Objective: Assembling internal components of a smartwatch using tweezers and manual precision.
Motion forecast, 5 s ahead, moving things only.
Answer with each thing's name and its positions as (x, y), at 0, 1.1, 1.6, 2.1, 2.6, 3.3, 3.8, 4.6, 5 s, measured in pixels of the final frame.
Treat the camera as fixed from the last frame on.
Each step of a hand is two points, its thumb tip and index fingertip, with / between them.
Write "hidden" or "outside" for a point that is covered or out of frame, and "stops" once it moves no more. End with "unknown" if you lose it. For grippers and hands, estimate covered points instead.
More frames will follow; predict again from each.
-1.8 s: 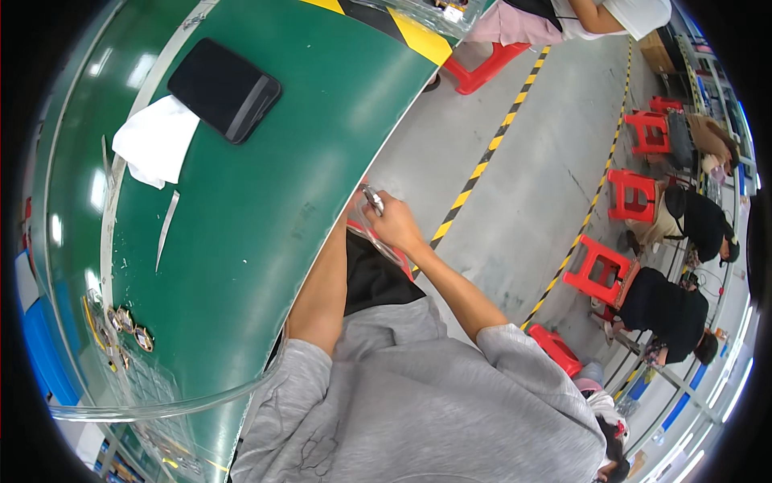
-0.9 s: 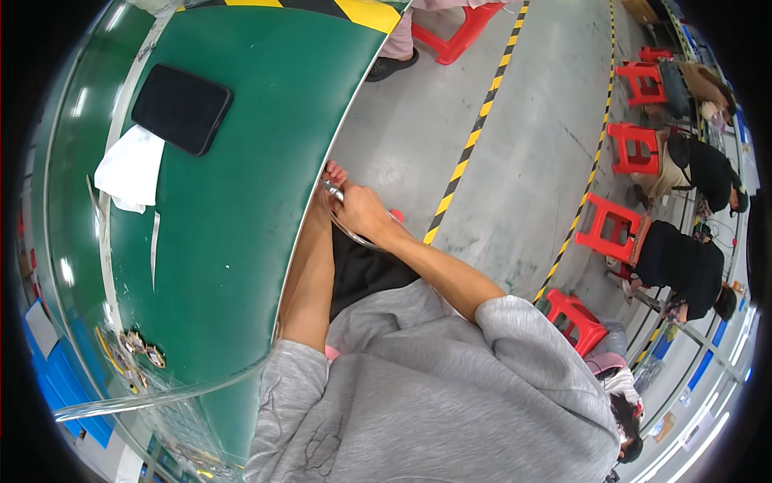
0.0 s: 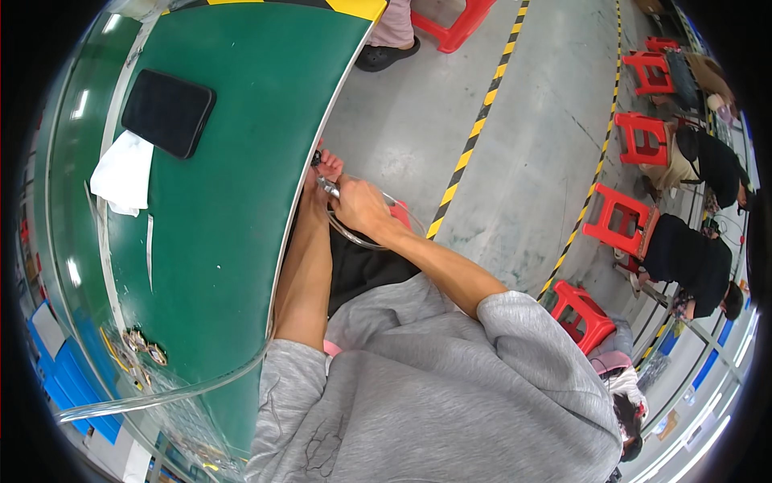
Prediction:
open silver smartwatch case with electronics: (316, 158) hidden (303, 293) (303, 338) (226, 360) (192, 325) (189, 323) (183, 332) (183, 332)
metal air blow gun with clear hose: (328, 187) (390, 151) (397, 180) hidden hidden hidden hidden hidden hidden
metal tweezers: (150, 250) (150, 250) (150, 250) (150, 250) (150, 250) (149, 249) (149, 235) (160, 265) (163, 318)
left hand: (312, 146)/(321, 134) (289, 150)/(313, 145) (291, 287)/(318, 272) (280, 338)/(313, 315) (222, 356)/(223, 352) (216, 328)/(167, 319) (211, 329)/(168, 318) (199, 336)/(167, 328) (181, 354)/(175, 354)
right hand: (336, 195)/(346, 188) (387, 168)/(386, 158) (393, 177)/(393, 175) (381, 190)/(378, 190) (406, 232)/(407, 237) (150, 253)/(143, 258) (149, 238)/(141, 243) (162, 266)/(150, 274) (154, 325)/(159, 333)

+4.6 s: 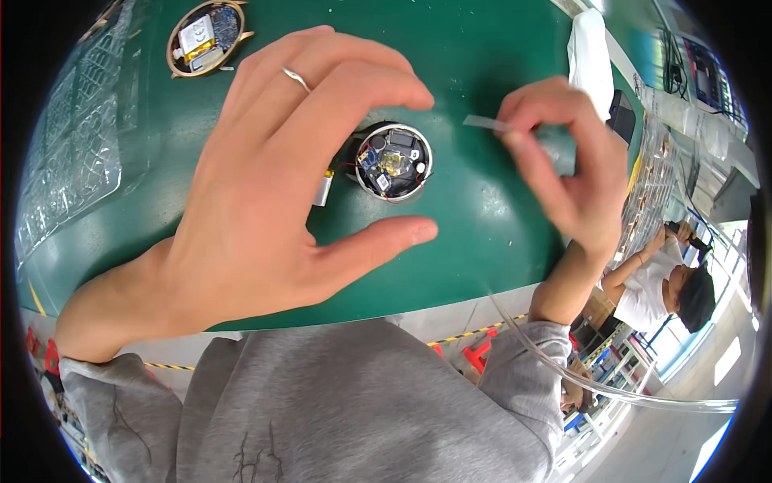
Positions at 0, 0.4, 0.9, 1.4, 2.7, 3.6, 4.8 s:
open silver smartwatch case with electronics: (393, 162) (393, 162) (405, 174) (390, 171) (365, 178) (382, 165) (388, 162)
metal tweezers: (519, 129) (526, 200) (581, 118) (537, 152) (522, 145) (455, 181) (436, 127)
left hand: (380, 195)/(414, 123) (358, 180)/(355, 159) (370, 206)/(402, 129) (353, 197)/(407, 122) (336, 197)/(376, 118) (367, 193)/(383, 111) (365, 191)/(405, 116)
right hand: (516, 130)/(523, 113) (560, 223)/(538, 219) (555, 114)/(523, 99) (494, 139)/(455, 109) (461, 135)/(421, 121) (469, 192)/(457, 170) (426, 124)/(436, 110)

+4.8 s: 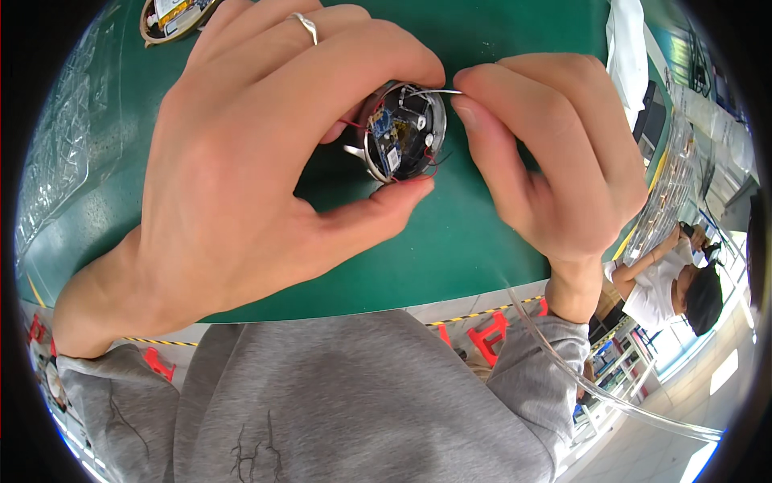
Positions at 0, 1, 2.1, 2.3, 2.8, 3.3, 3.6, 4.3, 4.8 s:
open silver smartwatch case with electronics: (404, 133) (408, 143) (439, 144) (437, 159) (450, 148) hidden hidden hidden hidden
metal tweezers: (464, 94) (637, 108) (584, 212) (570, 233) (555, 180) (534, 263) (536, 267) (488, 309) (473, 314)
left hand: (375, 167)/(428, 78) (376, 170)/(440, 91) (402, 166)/(454, 88) (417, 172)/(452, 87) (415, 185)/(430, 87) (403, 171)/(443, 73) (399, 169)/(443, 74) (416, 154)/(443, 67) (408, 129)/(432, 60)
right hand: (451, 91)/(466, 73) (662, 109)/(669, 90) (480, 168)/(511, 114) (464, 185)/(473, 129) (459, 175)/(492, 117) (455, 164)/(458, 130) (461, 167)/(461, 138) (459, 177)/(455, 143) (449, 181)/(452, 142)

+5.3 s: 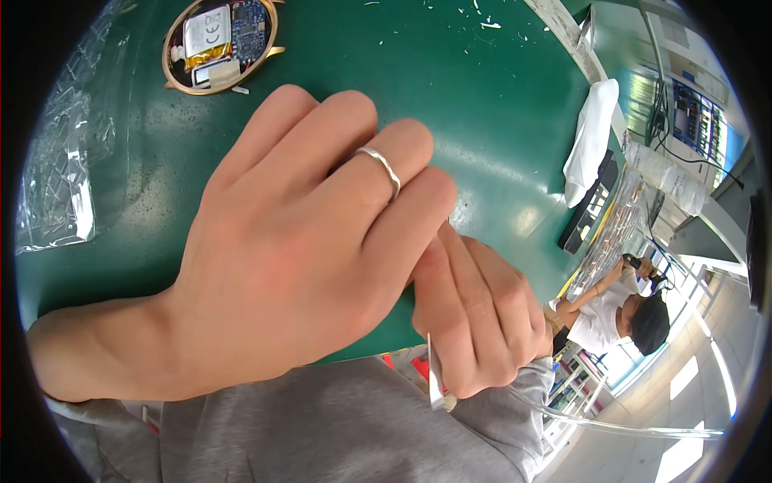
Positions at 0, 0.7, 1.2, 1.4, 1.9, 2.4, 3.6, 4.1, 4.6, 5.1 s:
open silver smartwatch case with electronics: hidden hidden (392, 219) (394, 217) (375, 217) (371, 225) (379, 236) (390, 250) (389, 252) (388, 236)
metal tweezers: (432, 353) (459, 337) (512, 248) (537, 236) (488, 284) (485, 298) (486, 303) (496, 307) (474, 339) (439, 357)
left hand: (390, 227)/(410, 187) (365, 233)/(396, 181) (377, 259)/(430, 181) (369, 255)/(432, 182) (353, 246)/(408, 172) (343, 252)/(401, 175) (338, 249)/(408, 179) (363, 254)/(422, 186) (382, 250)/(430, 183) (369, 241)/(437, 188)
right hand: (436, 249)/(439, 228) (417, 256)/(422, 225) (444, 226)/(451, 208) (478, 229)/(470, 208) (432, 242)/(443, 219) (423, 244)/(430, 225) (429, 251)/(445, 229) (431, 256)/(449, 233) (424, 254)/(441, 236) (425, 247)/(430, 236)

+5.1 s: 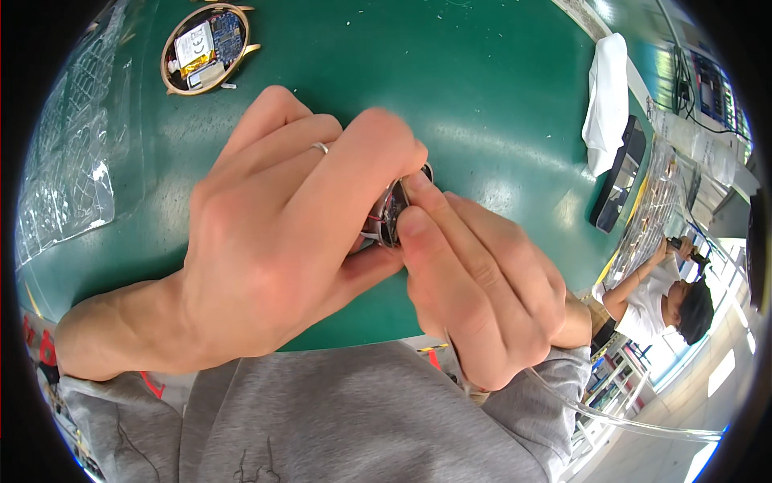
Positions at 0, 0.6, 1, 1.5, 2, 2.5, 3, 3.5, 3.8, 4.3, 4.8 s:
open silver smartwatch case with electronics: (394, 210) (388, 219) (389, 217) (395, 221) (389, 213) (391, 210) (396, 194) (397, 196) (394, 195) (391, 187) (391, 186)
metal tweezers: (451, 341) (492, 294) (491, 305) (494, 309) (503, 288) (512, 267) (515, 235) (512, 242) (514, 253) (533, 200) (532, 206)
left hand: (380, 220)/(434, 153) (370, 231)/(418, 155) (383, 227)/(416, 157) (380, 225)/(413, 160) (363, 219)/(409, 158) (366, 226)/(404, 153) (376, 229)/(395, 139) (368, 224)/(392, 140) (364, 220)/(387, 144) (365, 224)/(392, 151) (366, 225)/(392, 155)
right hand: (435, 221)/(432, 204) (437, 225)/(437, 205) (435, 227)/(433, 209) (443, 227)/(439, 208) (443, 208)/(440, 188) (448, 206)/(445, 191) (471, 196)/(466, 175) (463, 199)/(455, 183) (455, 196)/(449, 183) (478, 191)/(456, 183) (481, 182)/(449, 165)

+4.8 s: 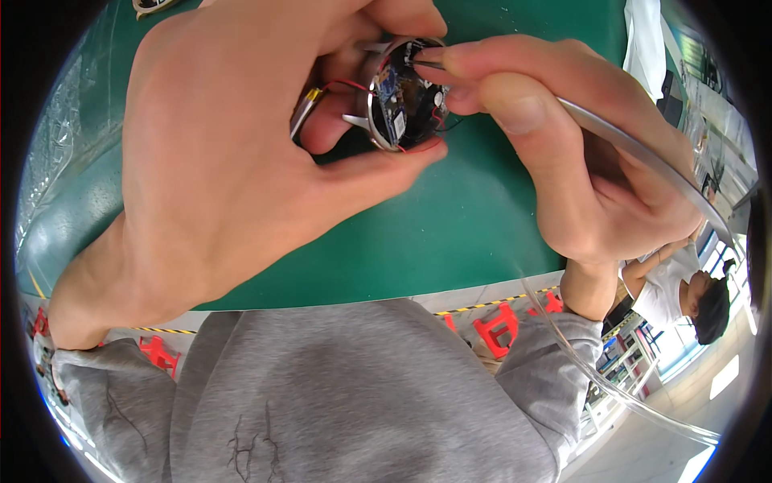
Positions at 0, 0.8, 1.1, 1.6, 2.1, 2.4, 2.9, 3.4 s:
open silver smartwatch case with electronics: (408, 95) (383, 106) (373, 111) (350, 158) (365, 152) (349, 140) (395, 122) (396, 124)
metal tweezers: (591, 121) (452, 297) (470, 307) (488, 244) (518, 189) (538, 166) (582, 85) (579, 136)
right hand: (524, 85)/(482, 64) (412, 134)/(417, 99) (409, 137)/(401, 97) (386, 132)/(363, 103) (395, 126)/(383, 79) (396, 115)/(386, 68) (564, 72)/(484, 22) (482, 113)/(493, 63)

